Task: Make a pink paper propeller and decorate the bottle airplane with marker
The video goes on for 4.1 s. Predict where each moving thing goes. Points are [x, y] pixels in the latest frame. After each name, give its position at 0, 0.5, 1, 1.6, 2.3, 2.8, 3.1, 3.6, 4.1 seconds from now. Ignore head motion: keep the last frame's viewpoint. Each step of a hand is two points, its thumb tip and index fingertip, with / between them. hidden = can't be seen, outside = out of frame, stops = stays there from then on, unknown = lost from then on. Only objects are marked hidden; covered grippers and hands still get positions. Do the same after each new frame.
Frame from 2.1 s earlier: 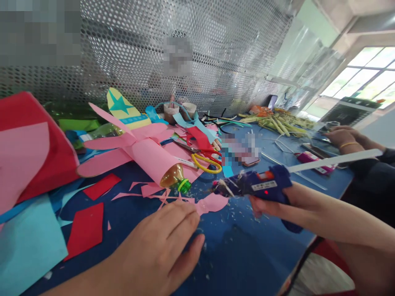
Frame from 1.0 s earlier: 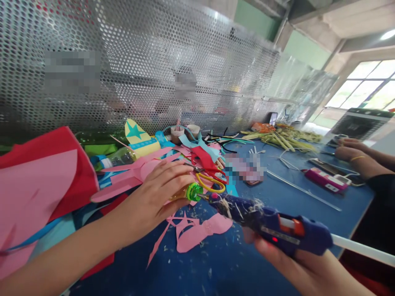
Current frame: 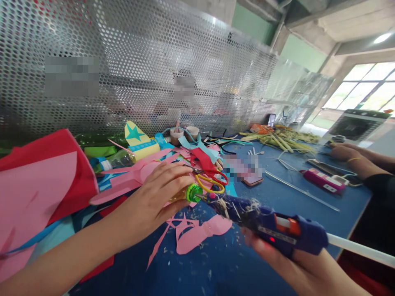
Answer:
blue hot glue gun: [274, 225] [274, 225] [274, 222] [275, 217] [276, 225] [277, 225] [278, 227] [276, 221] [276, 222]
right hand: [253, 245]/[233, 221] [249, 239]/[234, 222] [251, 239]/[232, 217] [253, 232]/[235, 217] [254, 243]/[240, 221] [254, 248]/[244, 221] [251, 246]/[246, 228] [251, 238]/[239, 224] [252, 240]/[238, 225]

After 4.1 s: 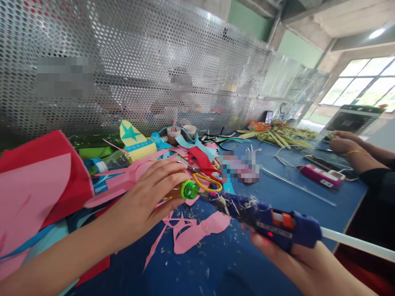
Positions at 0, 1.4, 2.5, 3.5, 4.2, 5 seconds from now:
blue hot glue gun: [270, 220] [271, 224] [308, 200] [281, 201] stops
pink bottle airplane: [145, 171] [146, 172] [153, 171] [150, 177] [146, 178] [135, 176]
pink paper propeller: [201, 229] [201, 229] [201, 229] [204, 228] [203, 212] [162, 194]
left hand: [183, 199]/[193, 181] [184, 199]/[194, 180] [182, 201]/[197, 184] [188, 206]/[196, 186] [173, 193]/[180, 175] [166, 195]/[172, 179]
right hand: [249, 238]/[235, 223] [245, 245]/[237, 224] [291, 194]/[301, 213] [223, 233]/[218, 231] [215, 191]/[209, 198] [162, 187]/[178, 185]

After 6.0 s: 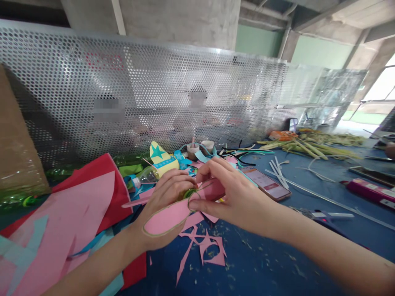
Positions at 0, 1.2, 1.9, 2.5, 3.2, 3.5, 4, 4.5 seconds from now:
pink bottle airplane: [173, 189] [179, 200] [193, 216] [193, 215] [191, 188] [207, 170] [196, 191] [191, 189]
pink paper propeller: [194, 203] [214, 243] [226, 269] [223, 271] [216, 239] [215, 224] [208, 254] [204, 239]
left hand: [192, 205]/[199, 192] [206, 235]/[217, 220] [209, 275]/[217, 219] [210, 268]/[213, 222] [211, 232]/[204, 197] [191, 183]/[191, 192] [197, 190]/[203, 191] [190, 185]/[198, 191]
right hand: [191, 203]/[199, 187] [214, 237]/[218, 222] [230, 284]/[226, 247] [218, 243]/[224, 244] [208, 214]/[204, 216] [212, 205]/[206, 203] [201, 231]/[201, 237] [203, 241]/[208, 225]

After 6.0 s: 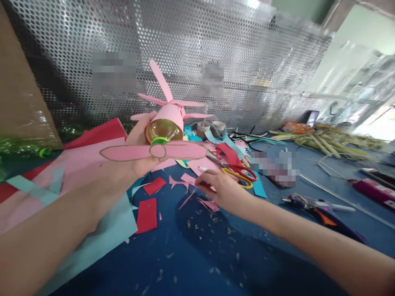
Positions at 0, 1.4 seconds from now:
right hand: [199, 187]/[193, 187] [195, 157]/[193, 151]

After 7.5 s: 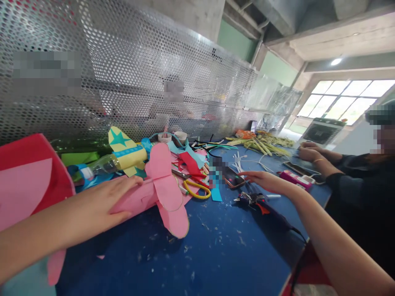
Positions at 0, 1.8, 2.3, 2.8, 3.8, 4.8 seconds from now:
pink bottle airplane: [136, 197] [133, 196] [124, 202] stops
pink paper propeller: [57, 259] hidden [57, 235] [57, 235] [57, 235] [62, 232]
white marker with green end: hidden [194, 173] [244, 167] [246, 173] [200, 183] [195, 215]
left hand: [129, 206]/[140, 182] [125, 200]/[132, 177] [138, 259]/[153, 239] unknown
right hand: [246, 177]/[237, 176] [190, 173]/[187, 171] [238, 167]/[238, 168] [242, 173]/[245, 175] [213, 172]/[197, 181] [188, 193]/[188, 217]

